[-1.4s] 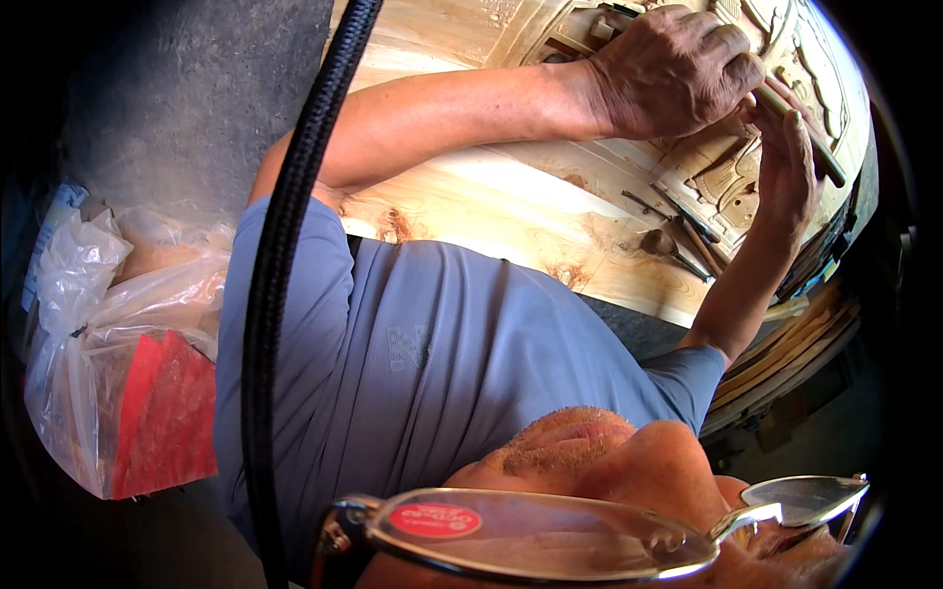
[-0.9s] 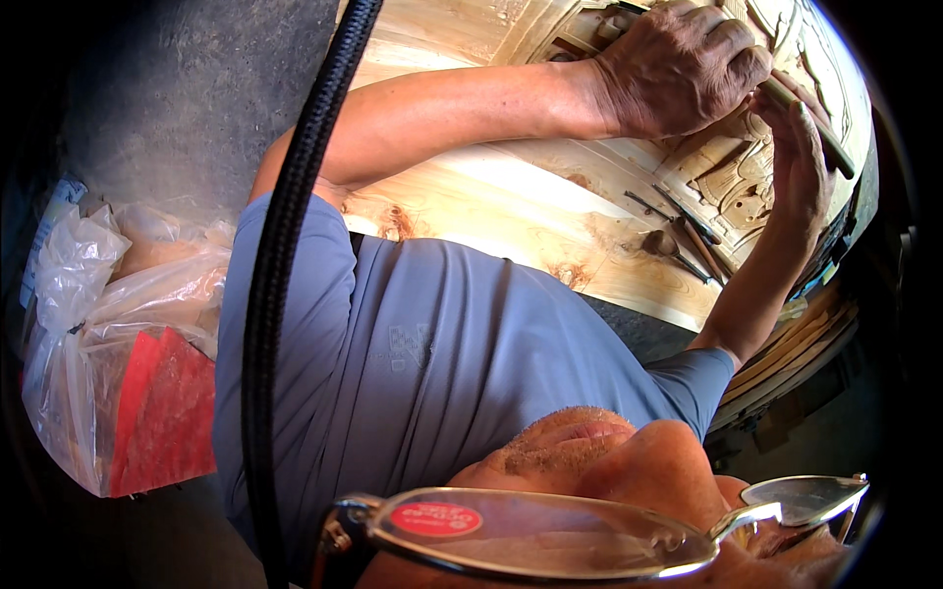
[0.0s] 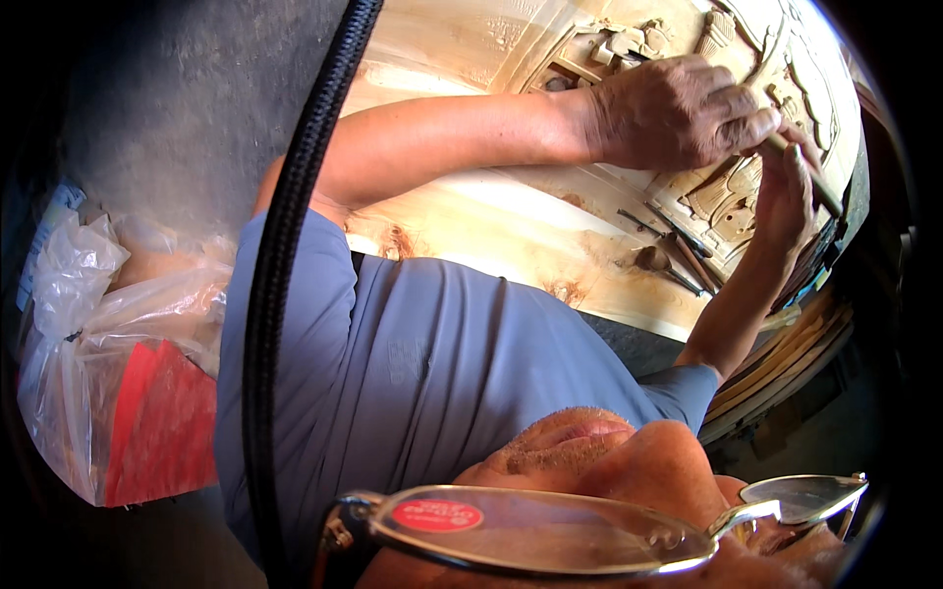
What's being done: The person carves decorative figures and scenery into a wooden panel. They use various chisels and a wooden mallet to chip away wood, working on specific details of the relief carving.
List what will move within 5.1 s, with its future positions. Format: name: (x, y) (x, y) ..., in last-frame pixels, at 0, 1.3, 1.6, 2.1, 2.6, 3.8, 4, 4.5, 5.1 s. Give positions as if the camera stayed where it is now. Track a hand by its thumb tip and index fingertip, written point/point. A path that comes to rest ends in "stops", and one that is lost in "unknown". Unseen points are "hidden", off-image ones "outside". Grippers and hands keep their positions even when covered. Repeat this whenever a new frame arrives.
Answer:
long chisel with light wooden handle: (775, 140) (676, 208) (663, 216) (590, 248) (573, 275) (688, 292) (777, 354) (820, 291) (824, 230)
left hand: (739, 137)/(775, 120) (553, 83)/(577, 45) (576, 166)/(561, 114) (515, 234)/(540, 210) (482, 217)/(489, 208) (592, 265)/(625, 252) (581, 265)/(617, 252) (595, 268)/(632, 254) (639, 257)/(677, 247)
right hand: (795, 148)/(776, 113) (728, 254)/(702, 212) (720, 261)/(694, 217) (610, 278)/(614, 242) (604, 306)/(592, 261) (693, 313)/(694, 277) (782, 357)/(793, 327) (828, 279)/(826, 257) (833, 229)/(829, 215)

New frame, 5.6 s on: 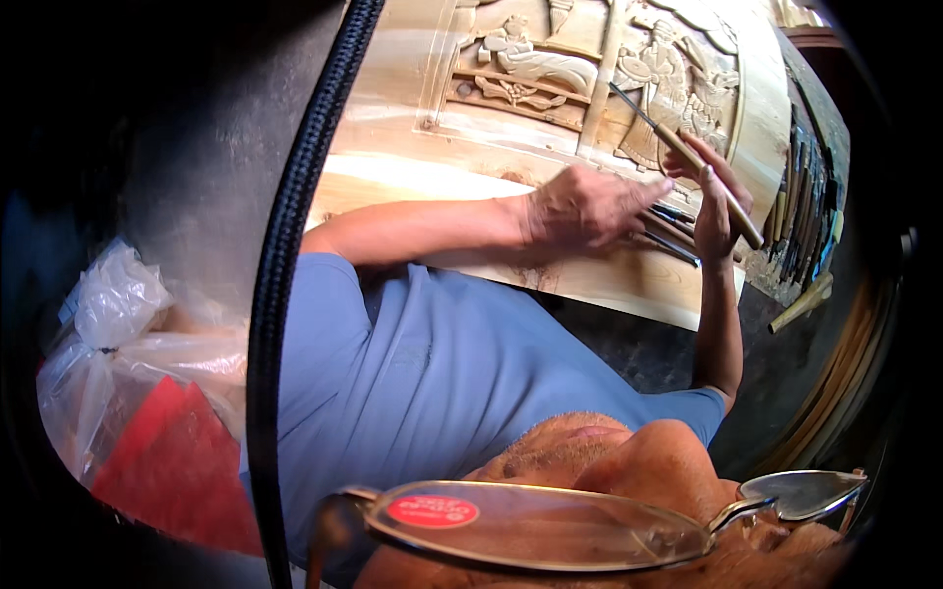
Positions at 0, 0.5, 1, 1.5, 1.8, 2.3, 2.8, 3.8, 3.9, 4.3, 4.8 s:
long chisel with light wooden handle: (688, 155) (655, 178) (622, 165) (672, 168) (676, 155) stops
left hand: (635, 222)/(670, 180) (616, 166)/(638, 139) (574, 154)/(605, 131) (626, 159)/(644, 136) (629, 151)/(651, 127) (628, 151)/(656, 129) (630, 150)/(656, 127) (624, 150)/(651, 126) (624, 149)/(649, 126) (620, 145)/(646, 123) (627, 149)/(650, 127)
right hand: (706, 163)/(686, 132) (670, 194)/(647, 159) (639, 178)/(618, 145) (680, 175)/(660, 151) (691, 164)/(667, 140) (691, 171)/(671, 143) (690, 166)/(670, 138) (686, 160)/(668, 136) stops

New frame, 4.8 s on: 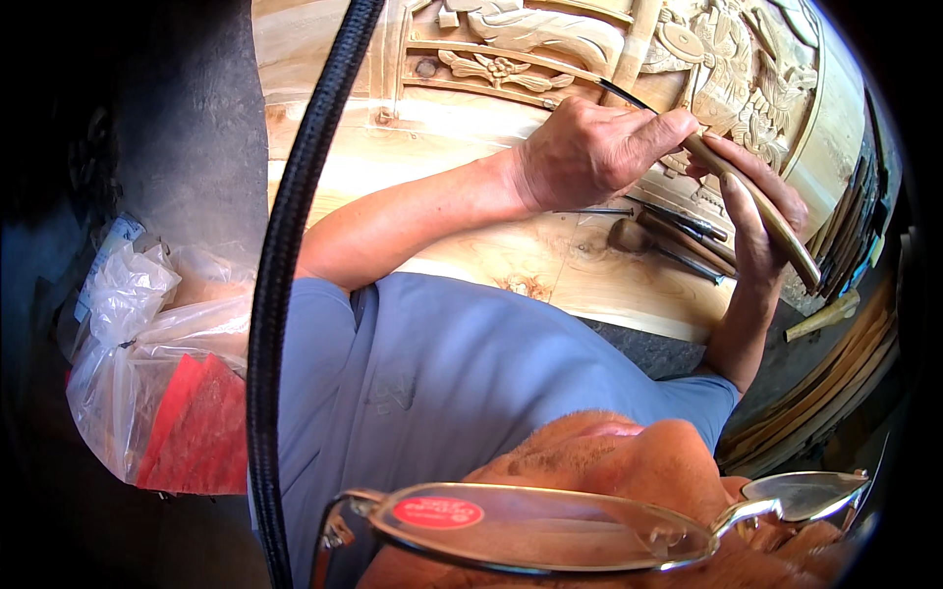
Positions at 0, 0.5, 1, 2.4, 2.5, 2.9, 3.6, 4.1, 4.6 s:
long chisel with light wooden handle: (719, 166) (707, 154) (715, 164) (712, 158) (712, 158) (700, 150) (704, 157) (688, 146) (701, 154)
left hand: (656, 140)/(692, 123) (636, 130)/(676, 112) (651, 134)/(682, 119) (639, 132)/(679, 115) (638, 131)/(677, 113) (622, 131)/(669, 107) (629, 129)/(673, 110) (611, 121)/(654, 102) (628, 127)/(669, 109)
right hand: (723, 176)/(710, 134) (712, 164)/(698, 123) (717, 172)/(706, 129) (713, 167)/(701, 126) (713, 165)/(701, 125) (705, 158)/(692, 118) (706, 165)/(694, 124) (691, 154)/(678, 114) (704, 164)/(693, 122)

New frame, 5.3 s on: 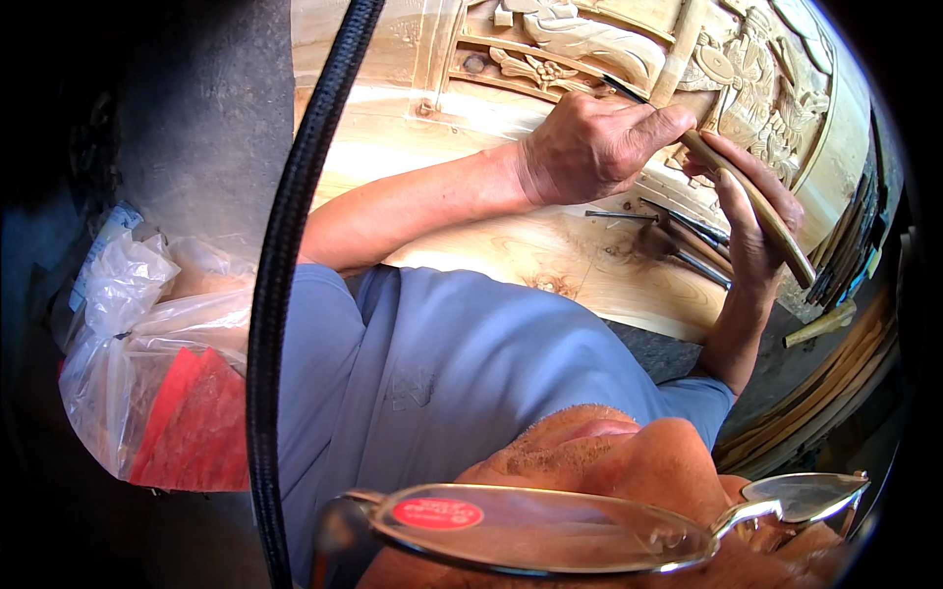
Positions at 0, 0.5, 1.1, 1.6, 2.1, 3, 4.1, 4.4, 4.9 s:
long chisel with light wooden handle: (716, 162) (707, 155) (712, 161) (708, 156) (704, 158) (701, 154) (678, 239) (712, 243) (710, 175)
left hand: (645, 132)/(687, 119) (638, 128)/(674, 113) (640, 136)/(685, 117) (633, 126)/(676, 113) (640, 130)/(674, 116) (634, 127)/(671, 114) (550, 206)/(614, 177) (552, 179)/(573, 175) (554, 224)/(549, 219)
right hand: (717, 169)/(708, 131) (707, 164)/(696, 125) (711, 169)/(704, 129) (707, 163)/(697, 124) (704, 167)/(696, 129) (699, 165)/(692, 126) (704, 275)/(682, 214) (755, 260)/(710, 229) (760, 181)/(694, 151)

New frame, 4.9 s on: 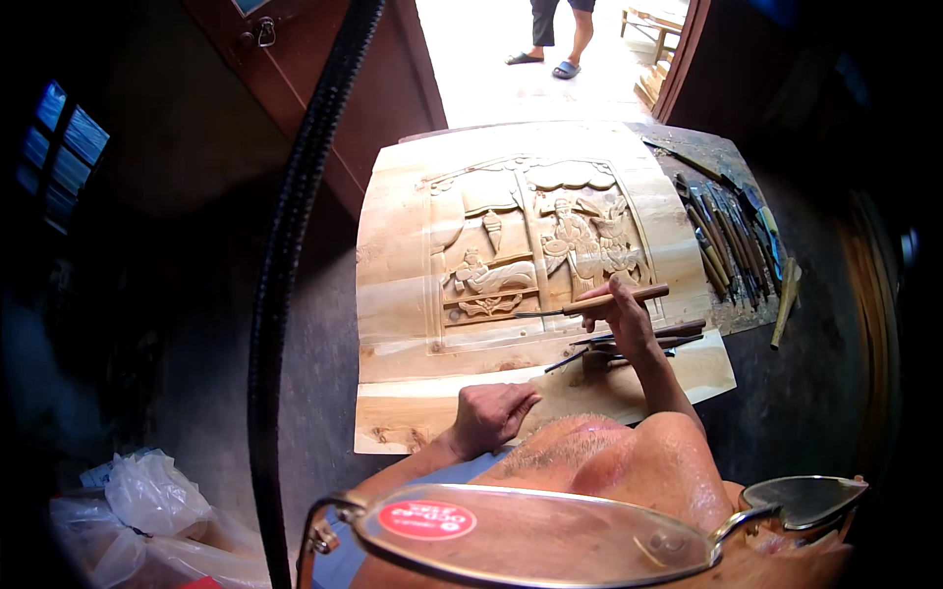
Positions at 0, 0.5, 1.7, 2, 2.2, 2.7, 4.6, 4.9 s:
long chisel with light wooden handle: (595, 303) (589, 304) (702, 209) (663, 238) (666, 224) (663, 228) (617, 231) (492, 377)
left hand: (535, 398)/(530, 395) (545, 405)/(538, 402) (541, 406)/(540, 397) (550, 414)/(548, 387) (549, 415)/(547, 385) (550, 414)/(548, 385) (554, 415)/(551, 385) (548, 403)/(550, 381)
right hand: (616, 277)/(582, 301) (607, 279)/(575, 300) (701, 191)/(698, 195) (657, 230)/(659, 213) (659, 234)/(657, 217) (656, 234)/(656, 218) (596, 261)/(606, 226) (493, 400)/(481, 381)

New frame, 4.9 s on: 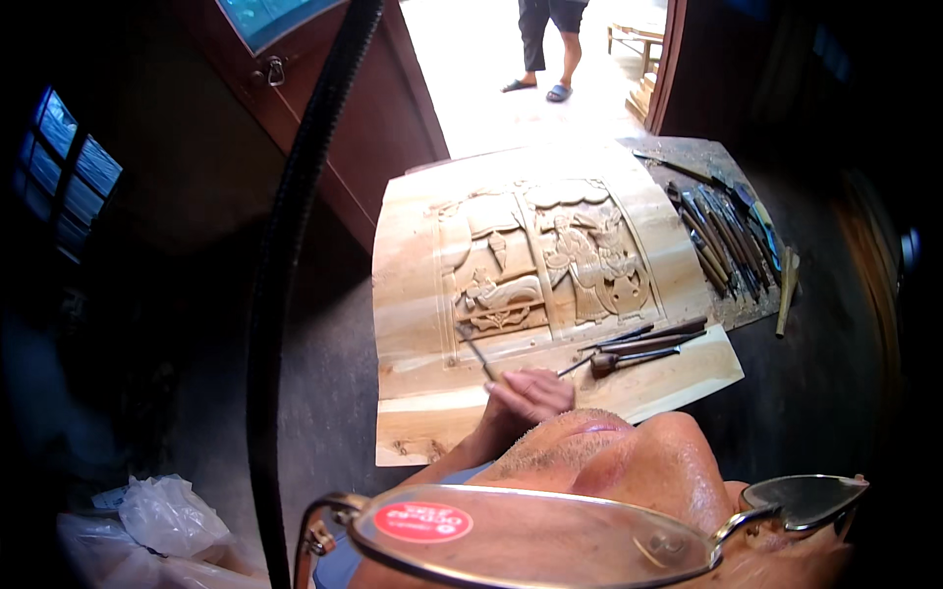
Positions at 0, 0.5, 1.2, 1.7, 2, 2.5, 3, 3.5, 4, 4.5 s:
long chisel with light wooden handle: (500, 383) (473, 397) (472, 399) (471, 397) (546, 354) (555, 374) (562, 391) (549, 390) stops
left hand: (556, 406)/(556, 385) (555, 402)/(554, 380) (555, 404)/(556, 379) (554, 406)/(554, 381) (553, 411)/(553, 383) (428, 418)/(415, 391) (481, 418)/(477, 406) (535, 428)/(533, 422) stops
right hand: (502, 405)/(489, 387) (474, 413)/(464, 393) (468, 418)/(461, 397) (476, 422)/(469, 400) (532, 372)/(527, 347) (809, 277)/(794, 236) (548, 406)/(540, 391) (544, 412)/(533, 390) stops

